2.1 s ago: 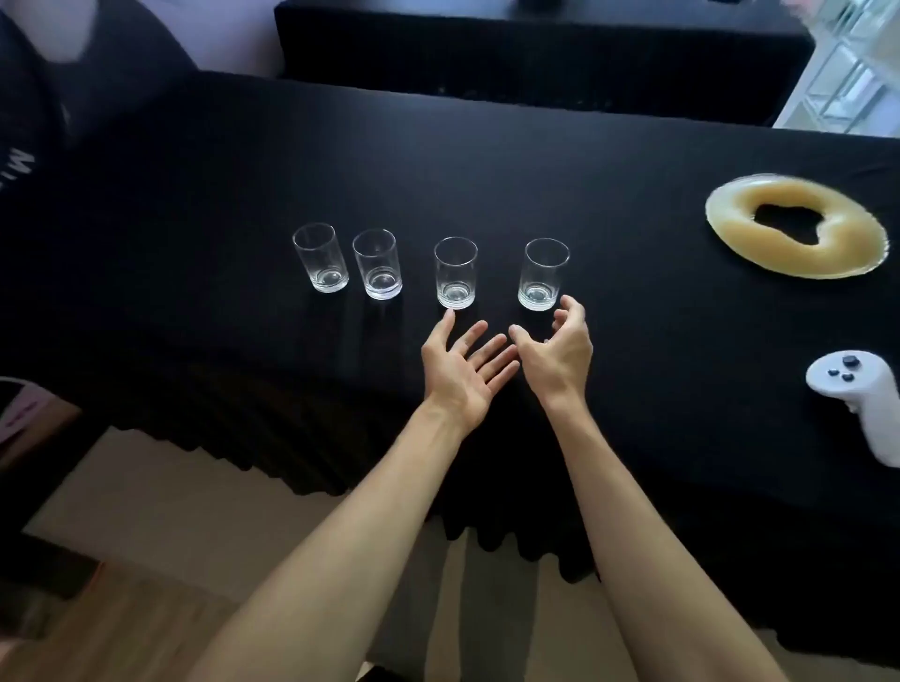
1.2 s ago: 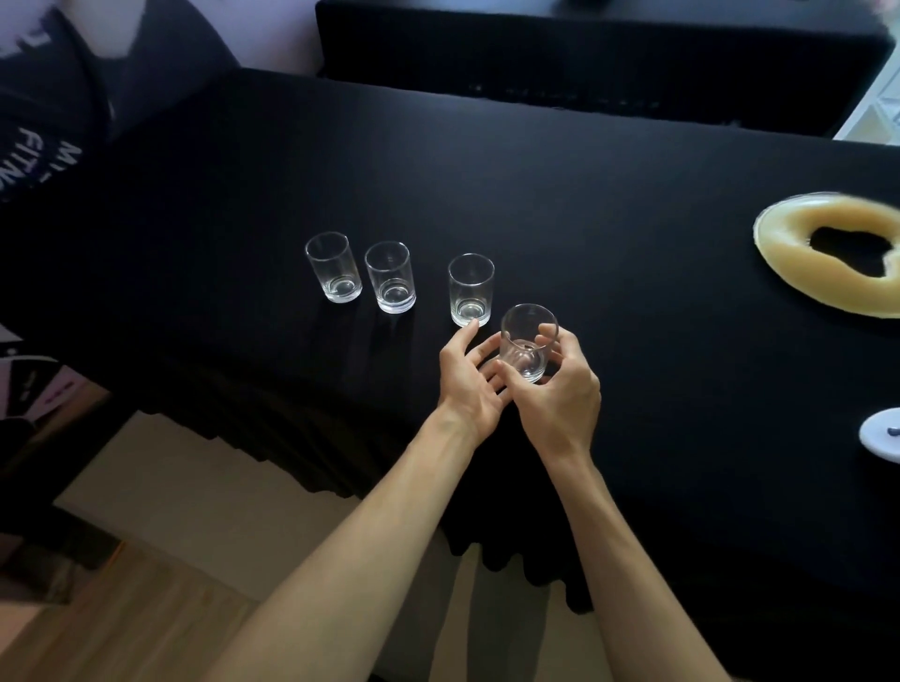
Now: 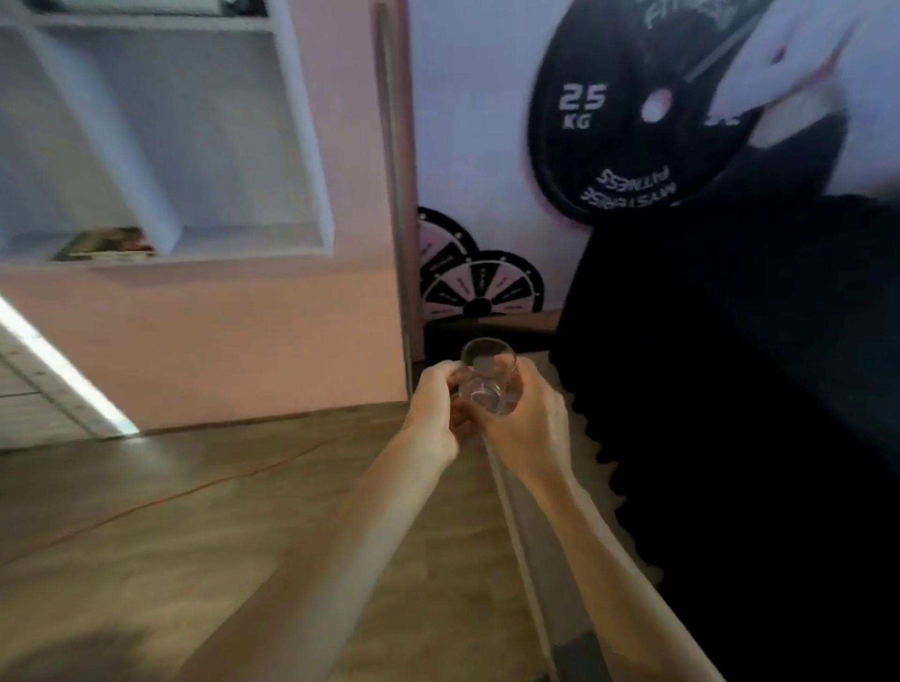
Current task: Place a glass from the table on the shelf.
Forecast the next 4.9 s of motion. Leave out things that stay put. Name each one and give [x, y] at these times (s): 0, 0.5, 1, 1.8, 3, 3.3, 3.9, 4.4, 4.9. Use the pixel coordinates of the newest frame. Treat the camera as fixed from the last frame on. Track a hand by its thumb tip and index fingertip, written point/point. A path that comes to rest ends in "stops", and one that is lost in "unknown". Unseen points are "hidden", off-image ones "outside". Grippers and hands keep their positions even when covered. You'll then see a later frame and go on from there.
clear drinking glass: [488, 375] [133, 346] [31, 241] outside outside outside outside outside hidden
left hand: [454, 368]/[466, 375] [124, 353]/[136, 355] [17, 246]/[38, 255] outside outside outside outside outside/[13, 96] [215, 157]/[236, 177]
right hand: [446, 394]/[480, 361] [101, 384]/[150, 324] [8, 262]/[35, 227] outside outside outside outside outside [191, 173]/[215, 153]

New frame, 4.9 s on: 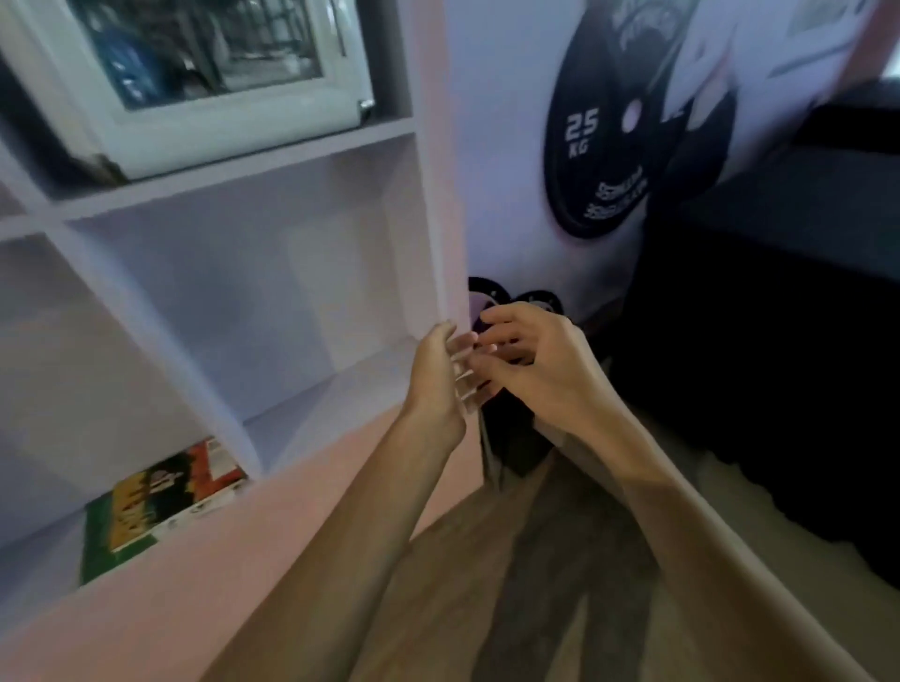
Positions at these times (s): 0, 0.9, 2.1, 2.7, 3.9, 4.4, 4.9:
left hand: [456, 323]/[483, 337] outside outside outside outside outside outside
right hand: [474, 361]/[480, 317] outside outside outside outside outside outside

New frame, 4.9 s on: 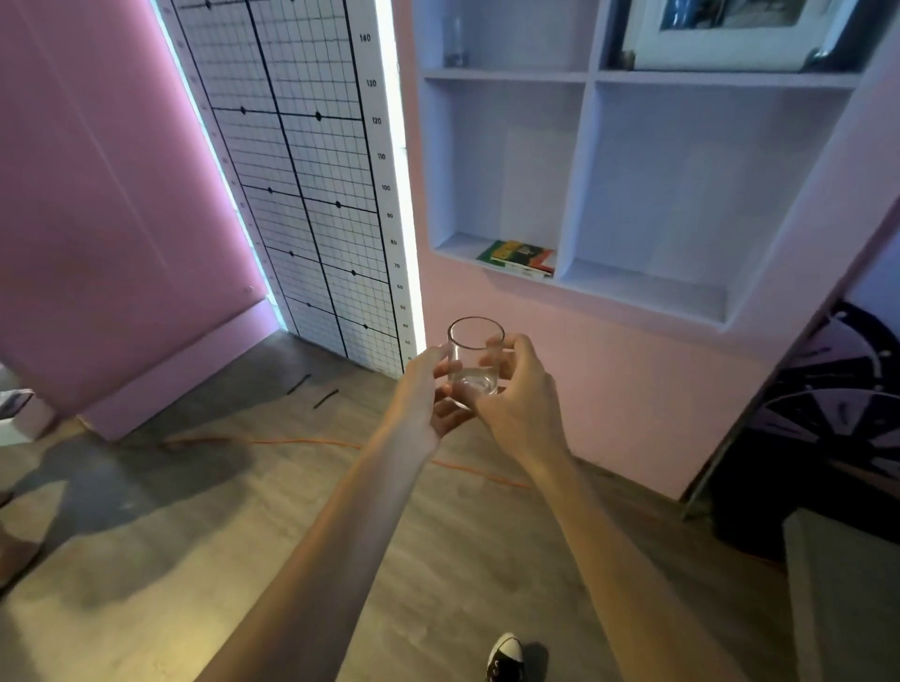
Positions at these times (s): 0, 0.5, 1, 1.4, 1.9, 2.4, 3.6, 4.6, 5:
clear drinking glass: [475, 356] [454, 226] [434, 151] [432, 93] [469, 37] [477, 45] stops
left hand: [457, 352]/[463, 363] [439, 229]/[449, 240] [421, 143]/[433, 159] [423, 85]/[431, 97] [429, 19]/[442, 30] [432, 18]/[448, 31] [479, 133]/[495, 155] [756, 626]/[771, 647] outside
right hand: [447, 375]/[484, 340] [435, 241]/[458, 219] [420, 152]/[442, 135] [416, 93]/[445, 77] [455, 41]/[482, 27] [462, 48]/[483, 49] [480, 153]/[498, 144] [729, 666]/outside outside

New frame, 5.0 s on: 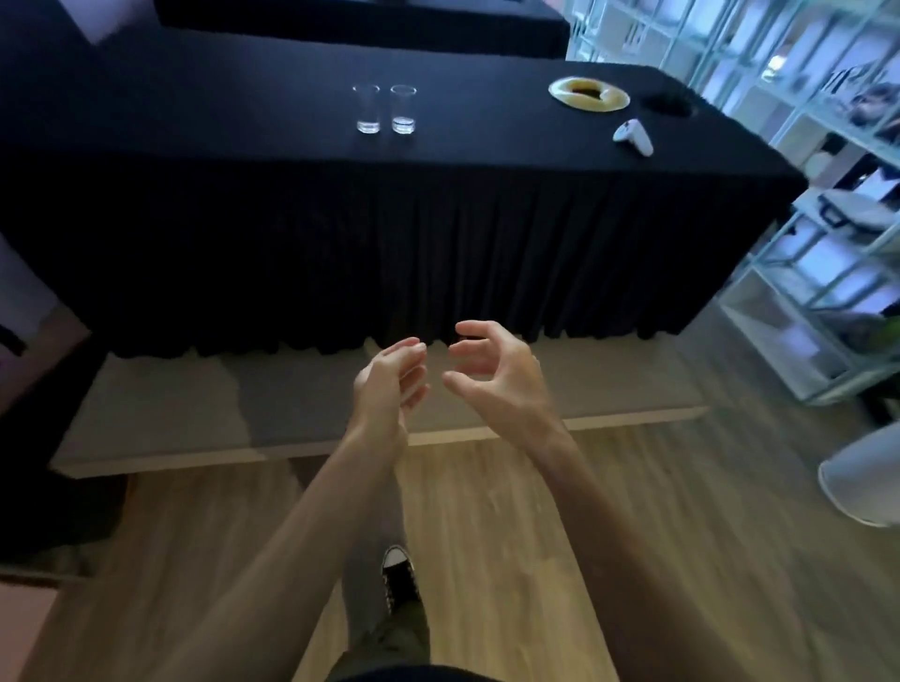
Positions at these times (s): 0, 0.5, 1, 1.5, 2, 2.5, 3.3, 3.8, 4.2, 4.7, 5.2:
clear drinking glass: [404, 110] [404, 110] [404, 110] [404, 110] [403, 104] [397, 112] [309, 255] outside outside hidden hidden
left hand: [425, 344]/[422, 338] [450, 226]/[457, 230] [438, 135]/[438, 148] [391, 98]/[400, 116] [379, 112]/[392, 126] [386, 114]/[395, 124] [289, 274]/[295, 277] outside unknown
right hand: [446, 365]/[458, 322] [473, 232]/[479, 209] [466, 146]/[467, 134] [418, 123]/[428, 112] [391, 115]/[407, 106] [386, 123]/[397, 111] [327, 274]/[299, 248] outside outside unknown

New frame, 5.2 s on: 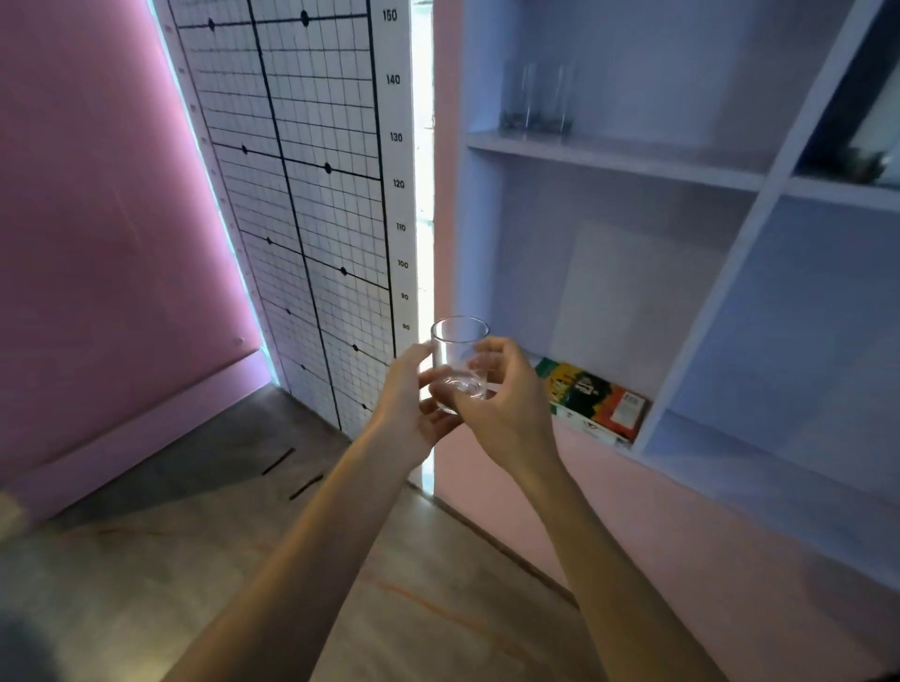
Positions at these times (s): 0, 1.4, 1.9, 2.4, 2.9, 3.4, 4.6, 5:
clear drinking glass: [461, 357] [510, 99] [500, 98] stops
left hand: [447, 340]/[460, 364] [473, 70]/[484, 100] [470, 86]/[482, 107] [476, 217]/[480, 230] [587, 444]/[581, 445] outside unknown
right hand: [431, 375]/[471, 335] [485, 108]/[529, 94] [477, 100]/[525, 90] [491, 238]/[512, 232] [587, 475]/[619, 467] outside unknown

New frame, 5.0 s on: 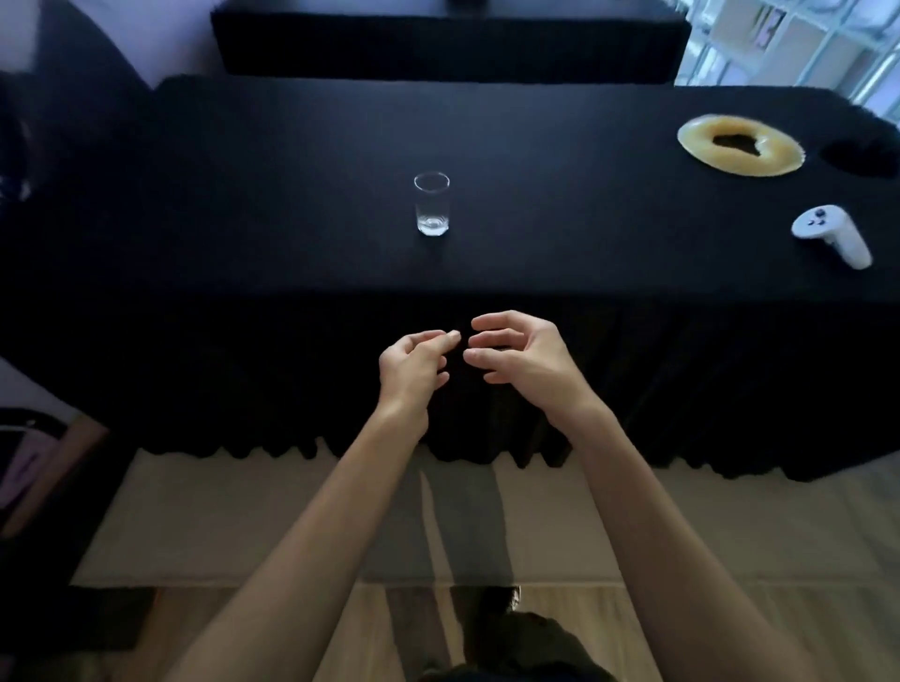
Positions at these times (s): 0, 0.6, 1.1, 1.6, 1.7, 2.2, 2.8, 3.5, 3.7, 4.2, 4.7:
clear drinking glass: [432, 204] [432, 204] [431, 200] [419, 214] [412, 219] [283, 316] outside hidden hidden hidden hidden
left hand: [451, 328]/[445, 330] [393, 209]/[411, 231] [388, 209]/[409, 227] [404, 222]/[418, 225] [397, 226]/[411, 228] [260, 333]/[277, 335] outside unknown
right hand: [466, 348]/[474, 320] [433, 239]/[459, 218] [413, 215]/[438, 205] [403, 235]/[422, 216] [397, 241]/[415, 220] [281, 355]/[281, 323] outside unknown

